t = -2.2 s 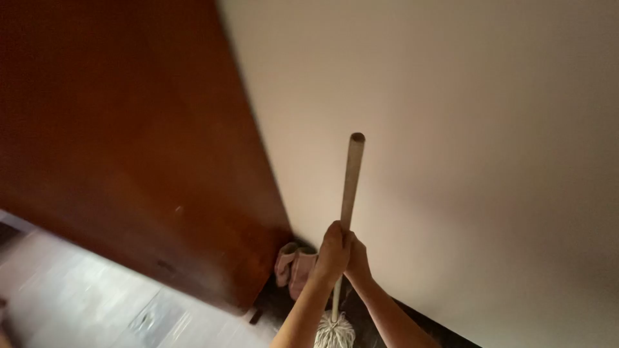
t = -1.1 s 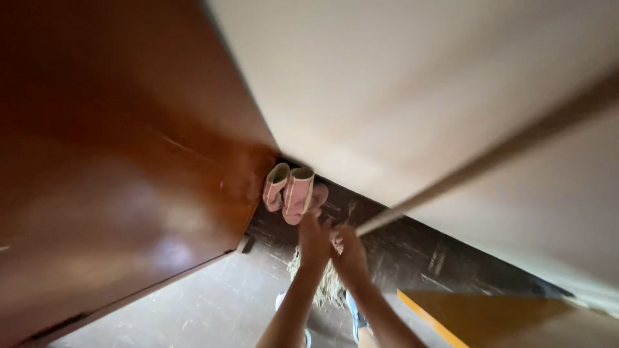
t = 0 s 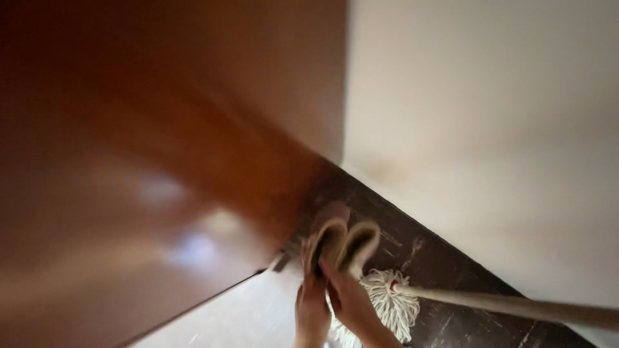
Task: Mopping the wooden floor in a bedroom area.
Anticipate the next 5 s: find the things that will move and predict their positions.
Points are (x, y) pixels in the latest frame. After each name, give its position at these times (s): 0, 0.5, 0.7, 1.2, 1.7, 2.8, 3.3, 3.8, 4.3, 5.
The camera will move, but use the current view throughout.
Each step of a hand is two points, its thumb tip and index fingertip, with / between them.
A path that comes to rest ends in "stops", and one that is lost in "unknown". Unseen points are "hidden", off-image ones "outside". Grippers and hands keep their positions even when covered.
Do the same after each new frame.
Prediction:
pair of pink boots: (340, 249) (322, 269) (255, 273) (184, 238) (191, 145) (175, 126) (175, 126) hidden hidden hidden
pink pump spray bottle: hidden hidden hidden (161, 140) (161, 140) (164, 191) (147, 179) (111, 237) (103, 344) outside
right hand: (330, 284)/(325, 259) (310, 303)/(308, 292) (249, 302)/(245, 297) (194, 233)/(189, 230) (192, 144)/(186, 139) (162, 109)/(158, 109) (141, 152)/(122, 153) (102, 232)/(88, 236) outside outside

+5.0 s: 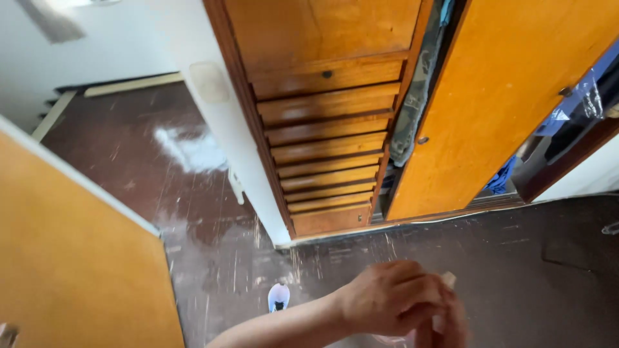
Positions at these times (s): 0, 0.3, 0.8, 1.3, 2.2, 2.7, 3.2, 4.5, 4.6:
pink pump spray bottle: (411, 324) (378, 248) (346, 248) (301, 232) (495, 231) (534, 219) (579, 252) outside outside
left hand: (434, 306)/(437, 300) (371, 211)/(377, 205) (307, 197)/(315, 190) (281, 185)/(302, 177) (504, 247)/(528, 212) (559, 232)/(560, 205) (602, 264)/(618, 240) outside outside
right hand: (419, 304)/(430, 285) (381, 243)/(398, 223) (324, 220)/(338, 206) (300, 229)/(315, 222) (532, 195)/(573, 188) (574, 189)/(612, 181) outside outside outside

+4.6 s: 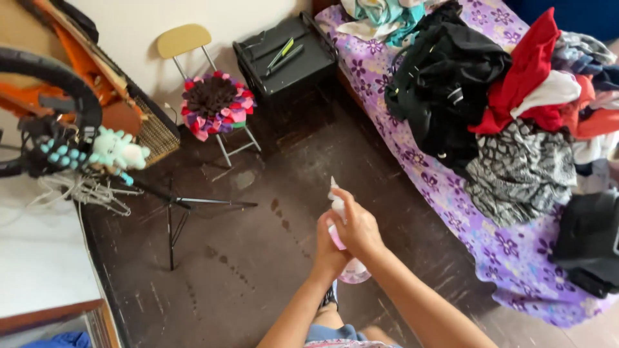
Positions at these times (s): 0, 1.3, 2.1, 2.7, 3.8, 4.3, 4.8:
pink pump spray bottle: (342, 240) (442, 176) (444, 292) (549, 314) (592, 323) outside outside
left hand: (360, 250)/(334, 212) (458, 183)/(425, 153) (460, 295)/(412, 264) (571, 317)/(550, 296) (598, 317)/(560, 289) (552, 343)/(507, 323) outside
right hand: (331, 220)/(333, 189) (425, 162)/(425, 134) (424, 279)/(419, 241) (520, 291)/(519, 256) (575, 298)/(572, 265) (542, 343)/(534, 308) outside

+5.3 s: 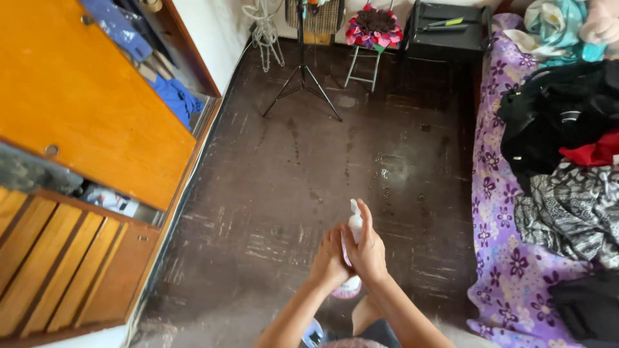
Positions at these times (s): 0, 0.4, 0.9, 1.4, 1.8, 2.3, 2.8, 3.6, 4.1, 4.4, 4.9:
pink pump spray bottle: (348, 253) (313, 229) (235, 165) (160, 158) (133, 185) (127, 246) (86, 324) outside outside outside outside
left hand: (357, 260)/(343, 227) (323, 235)/(313, 207) (247, 174)/(236, 148) (173, 168)/(171, 143) (148, 199)/(148, 167) (136, 262)/(144, 228) (110, 338)/(105, 291) outside outside outside outside
right hand: (345, 230)/(361, 204) (313, 208)/(326, 189) (232, 146)/(238, 123) (158, 138)/(167, 110) (133, 163)/(141, 146) (133, 223)/(146, 199) (89, 295)/(103, 273) outside outside outside outside

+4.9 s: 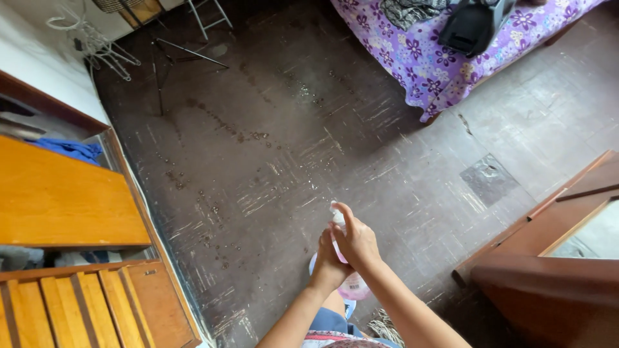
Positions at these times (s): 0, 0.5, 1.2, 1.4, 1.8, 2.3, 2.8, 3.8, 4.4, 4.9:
pink pump spray bottle: (344, 256) (382, 180) (483, 181) (538, 179) (600, 134) outside outside outside outside outside
left hand: (359, 261)/(332, 225) (396, 190)/(382, 157) (484, 197)/(480, 161) (534, 194)/(533, 160) (597, 151)/(597, 116) outside outside outside outside outside
right hand: (335, 229)/(336, 205) (374, 155)/(380, 136) (495, 155)/(514, 144) (553, 152)/(581, 140) outside outside outside outside outside outside

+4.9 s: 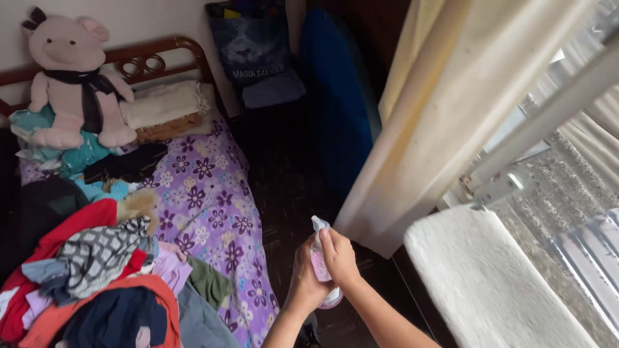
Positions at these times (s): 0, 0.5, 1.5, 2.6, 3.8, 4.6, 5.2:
pink pump spray bottle: (323, 266) (317, 214) (321, 163) (316, 179) (315, 189) (318, 187) (326, 253)
left hand: (341, 280)/(318, 236) (333, 223)/(310, 188) (337, 172)/(313, 146) (334, 189)/(312, 159) (334, 200)/(308, 176) (334, 202)/(314, 171) (341, 272)/(322, 232)
right hand: (323, 233)/(321, 245) (321, 175)/(317, 189) (325, 122)/(312, 144) (294, 137)/(303, 122) (302, 155)/(307, 150) (307, 154)/(310, 152) (317, 216)/(321, 213)

